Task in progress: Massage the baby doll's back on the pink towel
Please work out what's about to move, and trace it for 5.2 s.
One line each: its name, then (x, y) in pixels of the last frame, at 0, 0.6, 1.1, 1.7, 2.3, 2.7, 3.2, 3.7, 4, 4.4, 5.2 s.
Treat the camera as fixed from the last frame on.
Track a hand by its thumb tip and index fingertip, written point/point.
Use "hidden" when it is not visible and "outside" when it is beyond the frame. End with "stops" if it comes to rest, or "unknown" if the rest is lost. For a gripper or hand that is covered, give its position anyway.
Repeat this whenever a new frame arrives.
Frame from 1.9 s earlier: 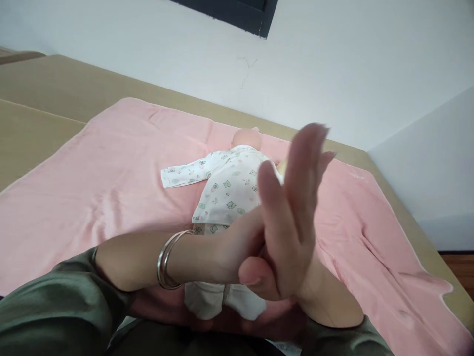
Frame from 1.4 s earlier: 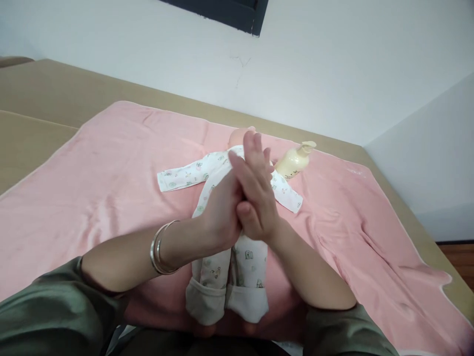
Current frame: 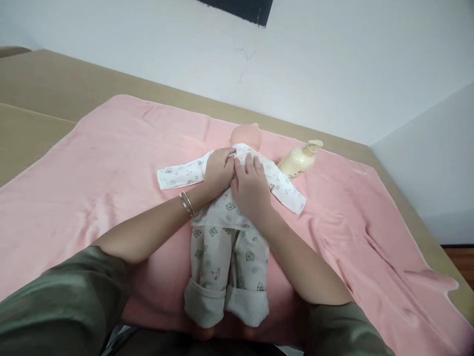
left hand: (230, 156)/(237, 152) (228, 151)/(237, 153) (250, 167)/(248, 154) (245, 161)/(248, 151) (242, 163)/(242, 154) (239, 159)/(237, 152) (245, 165)/(244, 159) (240, 161)/(237, 150) (240, 161)/(237, 150) (245, 166)/(243, 164) (242, 169)/(242, 161)
right hand: (237, 174)/(237, 158) (229, 181)/(225, 163) (248, 159)/(245, 147) (246, 164)/(241, 151) (247, 163)/(249, 153) (246, 168)/(246, 163) (251, 162)/(251, 159) (247, 162)/(253, 150) (247, 163)/(253, 150) (249, 160)/(253, 151) (248, 164)/(252, 152)

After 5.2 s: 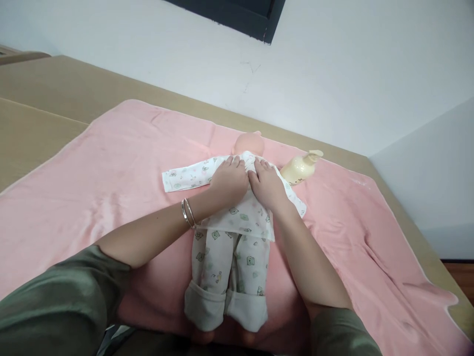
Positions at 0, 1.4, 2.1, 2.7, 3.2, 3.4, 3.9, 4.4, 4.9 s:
left hand: (245, 175)/(245, 167) (248, 179)/(244, 164) (242, 166)/(238, 156) (244, 170)/(240, 158) (239, 163)/(237, 164) (245, 172)/(241, 159) (239, 166)/(238, 161) (240, 170)/(242, 166) (239, 164)/(238, 161)
right hand: (251, 170)/(255, 159) (253, 164)/(262, 157) (250, 168)/(254, 157) (250, 168)/(255, 157) (246, 174)/(248, 164) (252, 168)/(249, 162) (248, 176)/(246, 166) (250, 172)/(254, 161) (251, 170)/(253, 156)

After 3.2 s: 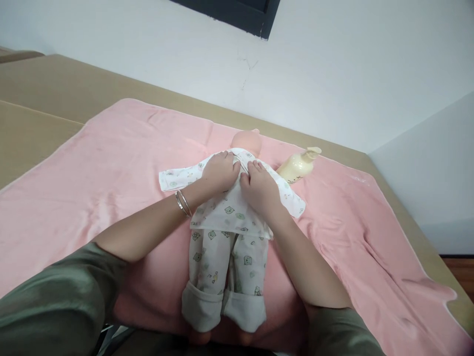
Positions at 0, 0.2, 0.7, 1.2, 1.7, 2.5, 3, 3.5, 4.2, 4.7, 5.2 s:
left hand: (236, 162)/(235, 162) (243, 170)/(239, 158) (237, 164)/(236, 160) (238, 168)/(240, 164) (237, 163)/(236, 159) (238, 164)/(237, 160) (237, 164)/(237, 160) (238, 165)/(237, 161) (238, 165)/(237, 161) (239, 164)/(237, 161) (241, 169)/(241, 164)

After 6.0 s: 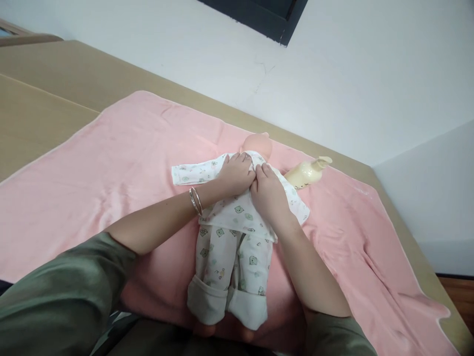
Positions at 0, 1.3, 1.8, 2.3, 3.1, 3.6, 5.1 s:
left hand: (248, 167)/(249, 165) (249, 167)/(248, 158) (249, 164)/(246, 166) (252, 176)/(253, 169) (248, 165)/(249, 163) (244, 175)/(251, 163) (242, 152)/(244, 137)
right hand: (255, 177)/(255, 164) (257, 168)/(265, 158) (256, 174)/(257, 170) (258, 170)/(263, 163) (255, 177)/(263, 164) (270, 173)/(268, 157) (235, 186)/(241, 165)

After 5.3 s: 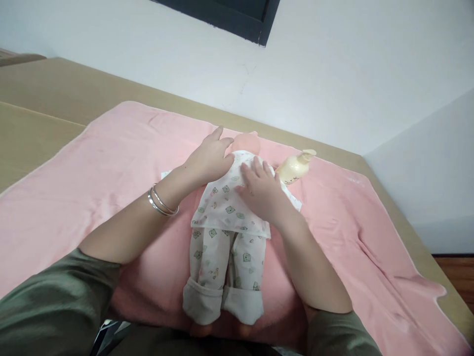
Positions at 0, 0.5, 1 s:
left hand: (231, 155)/(233, 140) (269, 127)/(276, 145) (293, 119)/(305, 137)
right hand: (237, 184)/(241, 163) (306, 151)/(314, 131) (290, 140)/(298, 128)

